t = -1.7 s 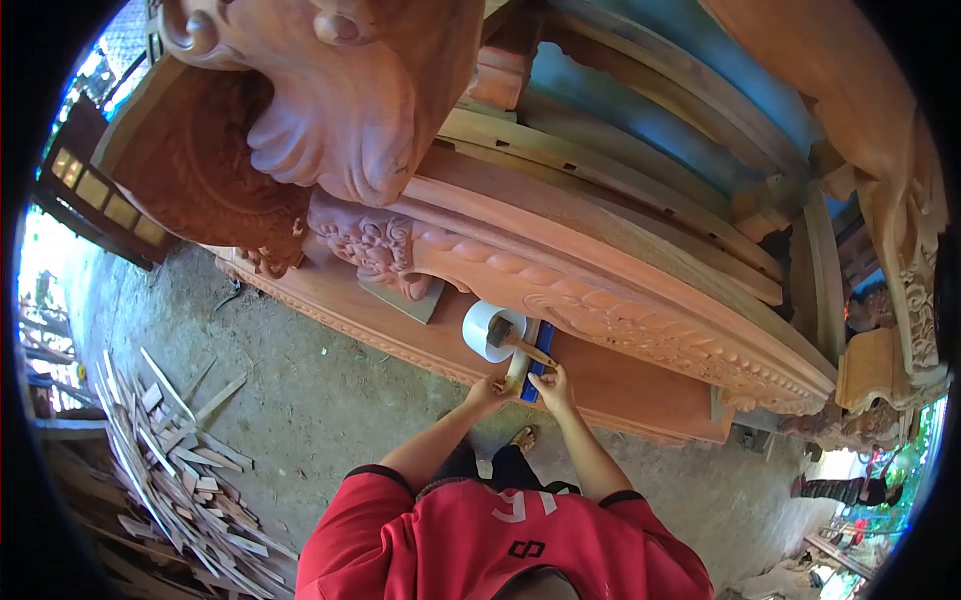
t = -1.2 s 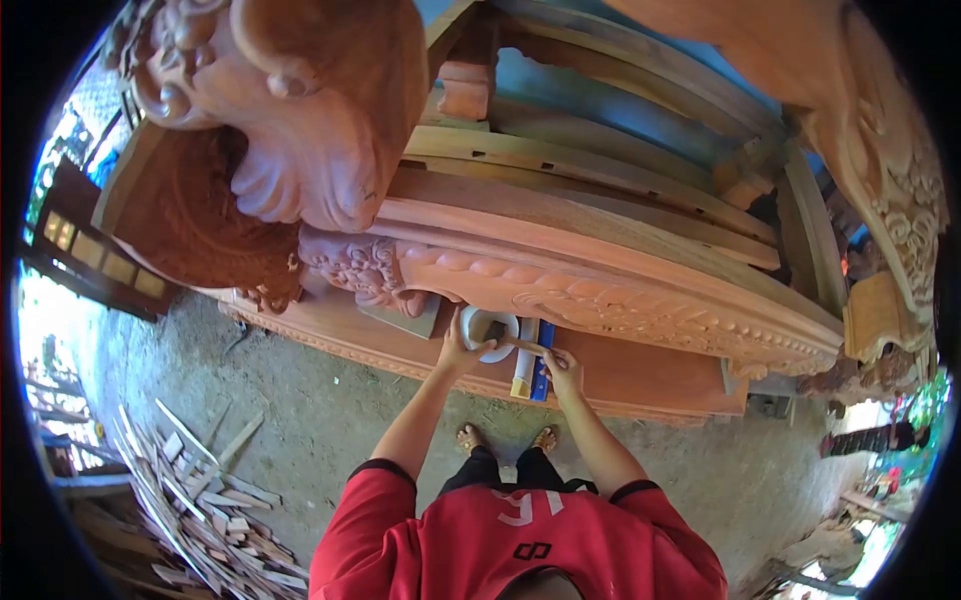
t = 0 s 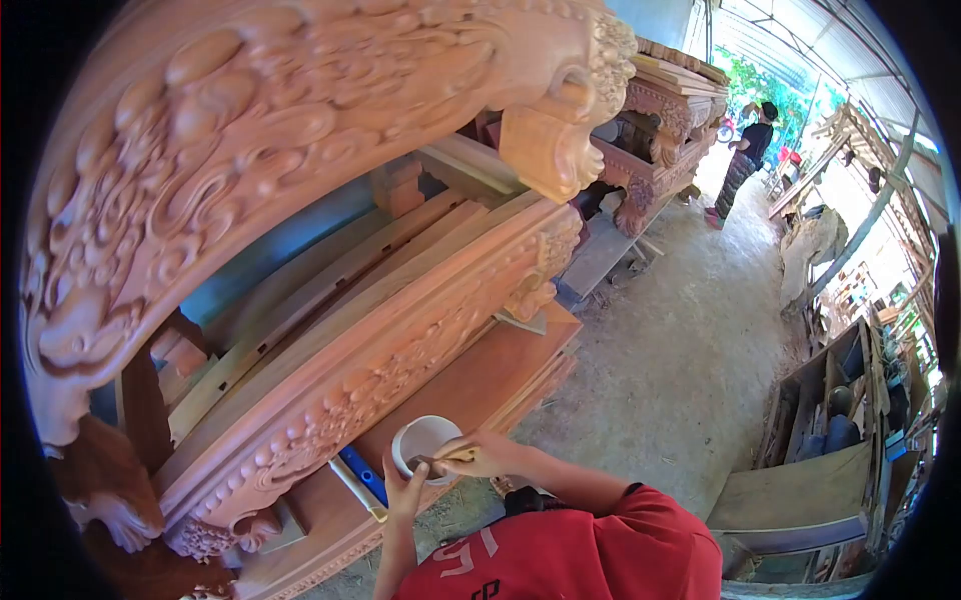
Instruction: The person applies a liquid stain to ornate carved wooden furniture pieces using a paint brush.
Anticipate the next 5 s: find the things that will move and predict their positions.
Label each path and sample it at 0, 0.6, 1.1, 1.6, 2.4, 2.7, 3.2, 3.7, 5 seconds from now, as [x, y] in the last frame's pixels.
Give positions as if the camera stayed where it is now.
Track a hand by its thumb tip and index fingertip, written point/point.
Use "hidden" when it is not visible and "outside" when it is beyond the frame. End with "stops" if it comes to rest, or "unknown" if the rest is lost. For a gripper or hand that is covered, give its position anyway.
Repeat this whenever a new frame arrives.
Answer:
white plastic bowl: [426, 450] [454, 405] [477, 380] [471, 368] [470, 359] [463, 365] [472, 372] [470, 362] [478, 360]
wooden-handled paint brush: [446, 457] [565, 254] [531, 302] [601, 241] [594, 256] [590, 261] [610, 249] [583, 282] [554, 259]
left hand: [424, 466]/[392, 443] [445, 412]/[421, 396] [474, 386]/[437, 369] [462, 370]/[449, 365] [460, 359]/[449, 353] [443, 369]/[443, 360] [454, 371]/[456, 365] [456, 360]/[454, 357] [468, 359]/[458, 354]
right hand: [447, 460]/[437, 450] [575, 266]/[571, 254] [546, 312]/[539, 296] [601, 243]/[603, 231] [600, 260]/[596, 253] [613, 266]/[604, 265] [617, 241]/[612, 239] [597, 281]/[593, 281] [563, 269]/[557, 255]

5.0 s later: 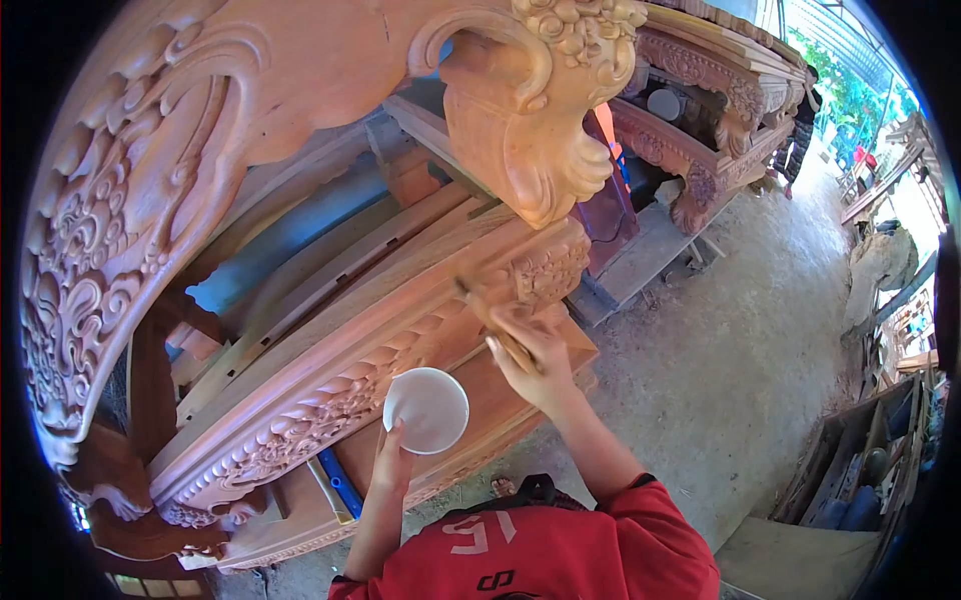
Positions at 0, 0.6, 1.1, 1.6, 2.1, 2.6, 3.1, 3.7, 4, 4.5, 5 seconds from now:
white plastic bowl: [425, 411] [395, 416] [390, 426] [401, 426] [393, 427] [383, 427] [364, 435] [343, 450] [325, 465] [286, 487] [283, 492]
wooden-handled paint brush: [495, 325] [510, 304] [541, 274] [574, 253] [567, 271] [480, 312] [421, 340] [357, 397] [464, 326] [304, 396] [282, 457]
left hand: [394, 422]/[401, 403] [362, 429]/[378, 411] [354, 439]/[373, 421] [365, 439]/[380, 418] [360, 440]/[378, 419] [353, 441]/[362, 422] [333, 454]/[346, 433] [315, 469]/[329, 450] [303, 483]/[308, 465] [270, 503]/[275, 489] [267, 508]/[272, 492]
right hand: [506, 341]/[502, 318] [513, 312]/[512, 284] [565, 278]/[560, 270] [566, 253]/[573, 232] [545, 257]/[552, 240] [464, 321]/[471, 289] [414, 339]/[408, 318] [361, 399]/[355, 378] [440, 315]/[447, 298] [292, 395]/[298, 373] [273, 438]/[273, 430]

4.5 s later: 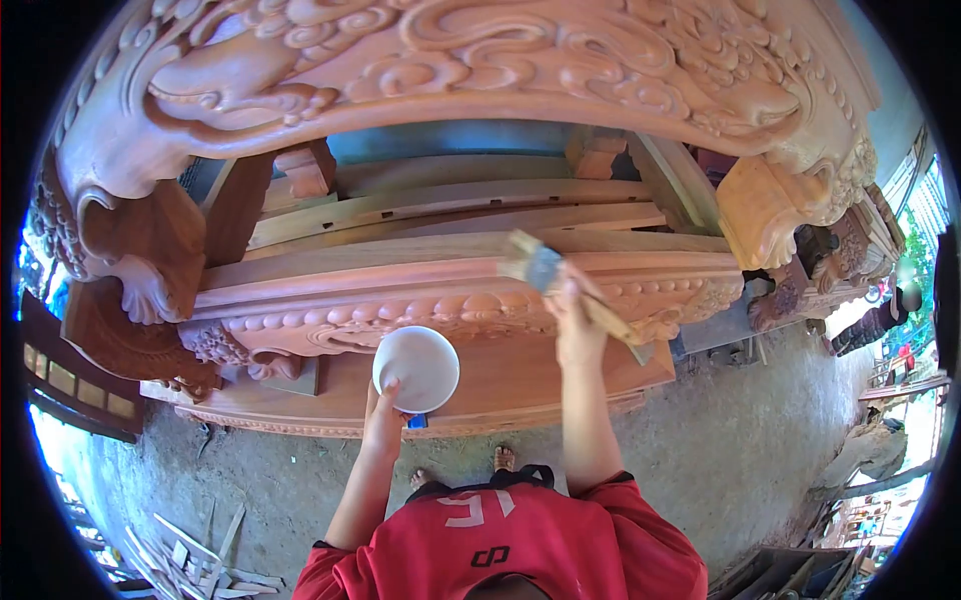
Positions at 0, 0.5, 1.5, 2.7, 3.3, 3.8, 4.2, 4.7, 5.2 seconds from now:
white plastic bowl: [416, 369] [408, 372] [356, 385] [297, 427] [292, 433] [317, 433] [368, 430] [317, 427] [248, 404]
wooden-handled paint brush: [571, 289] [481, 336] [489, 305] [299, 419] [404, 346] [532, 324] [490, 351] [524, 319] [389, 339]
left hand: [392, 380]/[389, 365] [383, 383]/[379, 367] [339, 405]/[325, 382] [296, 442]/[273, 419] [281, 448]/[268, 429] [304, 451]/[290, 429] [349, 448]/[336, 424] [295, 441]/[296, 423] [232, 413]/[237, 398]
right hand: [570, 283]/[564, 267] [486, 312]/[486, 305] [479, 304]/[490, 275] [286, 424]/[282, 406] [396, 327]/[386, 307] [515, 313]/[521, 292] [483, 332]/[485, 311] [520, 303]/[522, 286] [383, 324]/[390, 310]

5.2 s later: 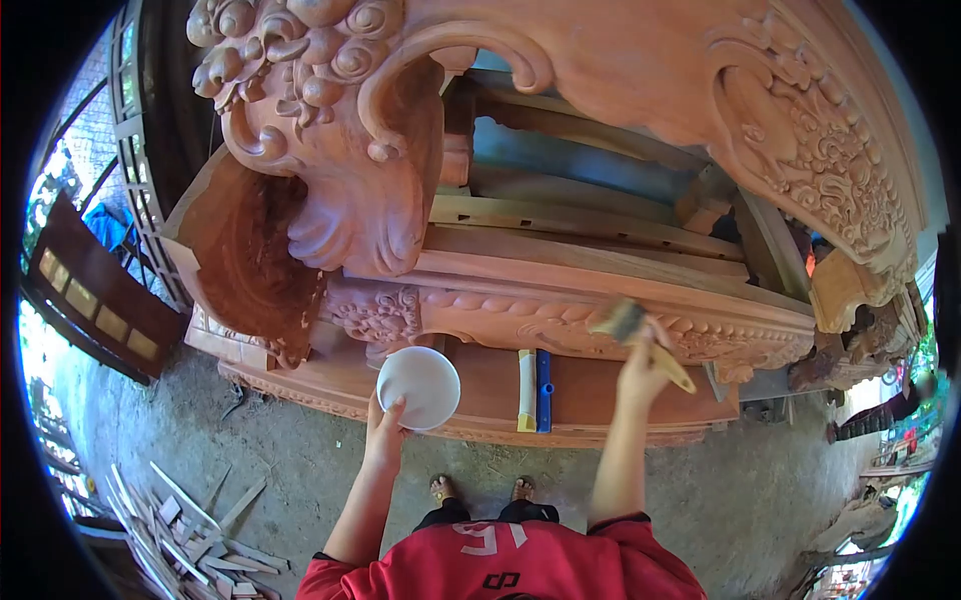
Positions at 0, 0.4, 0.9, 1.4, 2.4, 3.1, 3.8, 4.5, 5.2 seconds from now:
white plastic bowl: [417, 388] [424, 389] [412, 404] [407, 412] [364, 419] [350, 428] [371, 418] [335, 415] [388, 405]
wooden-handled paint brush: [646, 342] [558, 334] [676, 352] [442, 332] [486, 317] [351, 359] [431, 360] [575, 379] [569, 368]
left hand: [401, 397]/[391, 380] [403, 398]/[397, 381] [385, 413]/[384, 394] [382, 422]/[386, 405] [343, 431]/[345, 417] [329, 440]/[334, 426] [349, 430]/[350, 415] [314, 427]/[320, 415] [365, 414]/[368, 401]
right hand: [647, 328]/[648, 318] [537, 322]/[550, 295] [671, 333]/[688, 324] [421, 332]/[428, 303] [478, 318]/[482, 302] [339, 355]/[324, 339] [427, 356]/[415, 341] [569, 369]/[573, 357] [560, 359]/[566, 347]

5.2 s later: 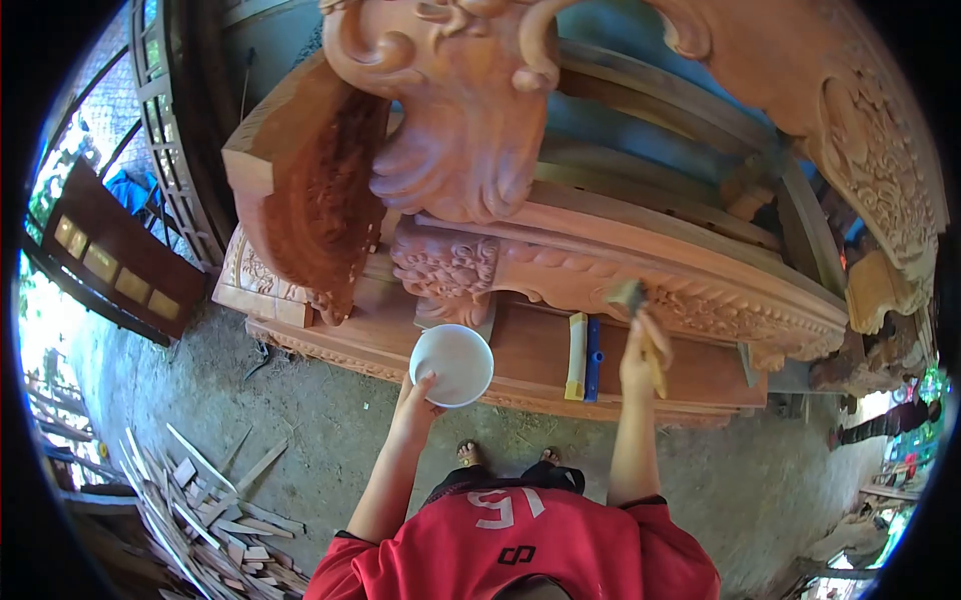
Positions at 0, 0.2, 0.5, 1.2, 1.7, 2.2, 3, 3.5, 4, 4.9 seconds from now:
white plastic bowl: [451, 364] [455, 368] [484, 366] [553, 379] [641, 396] [643, 413] [571, 400] [540, 396] [544, 398] [550, 400]
wooden-handled paint brush: [643, 333] [711, 333] [563, 341] [608, 390] [780, 363] [698, 363] [689, 345] [606, 348] [655, 334] [647, 342]
left hand: [428, 373]/[427, 360] [432, 375]/[430, 362] [462, 370]/[459, 358] [546, 384]/[527, 358] [638, 403]/[615, 383] [646, 414]/[624, 397] [568, 408]/[542, 385] [555, 401]/[536, 383] unknown
right hand: [635, 324]/[640, 312] [708, 323]/[723, 313] [555, 333]/[554, 312] [592, 389]/[589, 371] [779, 352]/[782, 346] [699, 363]/[702, 348] [675, 342]/[679, 332] [608, 344]/[612, 330] [654, 331]/[657, 320] [636, 349]/[646, 338]

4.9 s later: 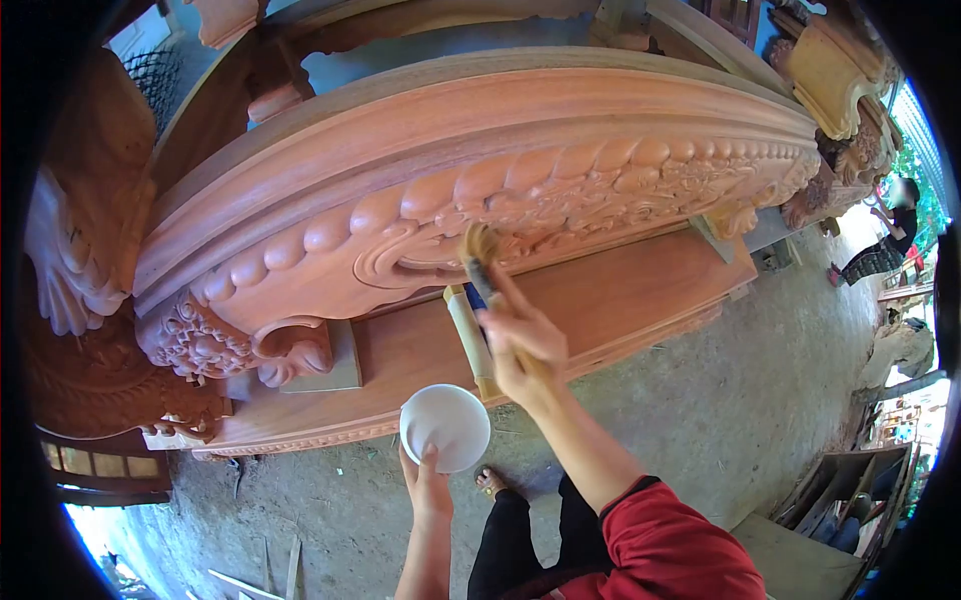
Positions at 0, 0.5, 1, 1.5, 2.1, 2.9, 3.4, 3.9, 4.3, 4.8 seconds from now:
white plastic bowl: [444, 427] [453, 427] [467, 429] [474, 426] [610, 378] [667, 342] [644, 347] [594, 376] [601, 364] [634, 359]
wooden-handled paint brush: [500, 304] [670, 270] [658, 272] [693, 260] [774, 239] [697, 336] [760, 249] [754, 215] [803, 194] [807, 213]
left hand: [432, 448]/[411, 427] [439, 446]/[419, 426] [450, 447]/[429, 426] [459, 445]/[439, 423] [606, 396]/[572, 373] [684, 360]/[621, 346] [654, 363]/[597, 353] [602, 392]/[556, 385] [610, 381]/[555, 373] [643, 371]/[591, 360]
right hand: [489, 326]/[491, 301] [656, 254]/[658, 242] [658, 258]/[657, 245] [684, 251]/[691, 237] [765, 228]/[763, 220] [685, 339]/[677, 329] [764, 247]/[761, 231] [758, 224]/[748, 195] [797, 183]/[800, 170] [799, 198]/[799, 190]

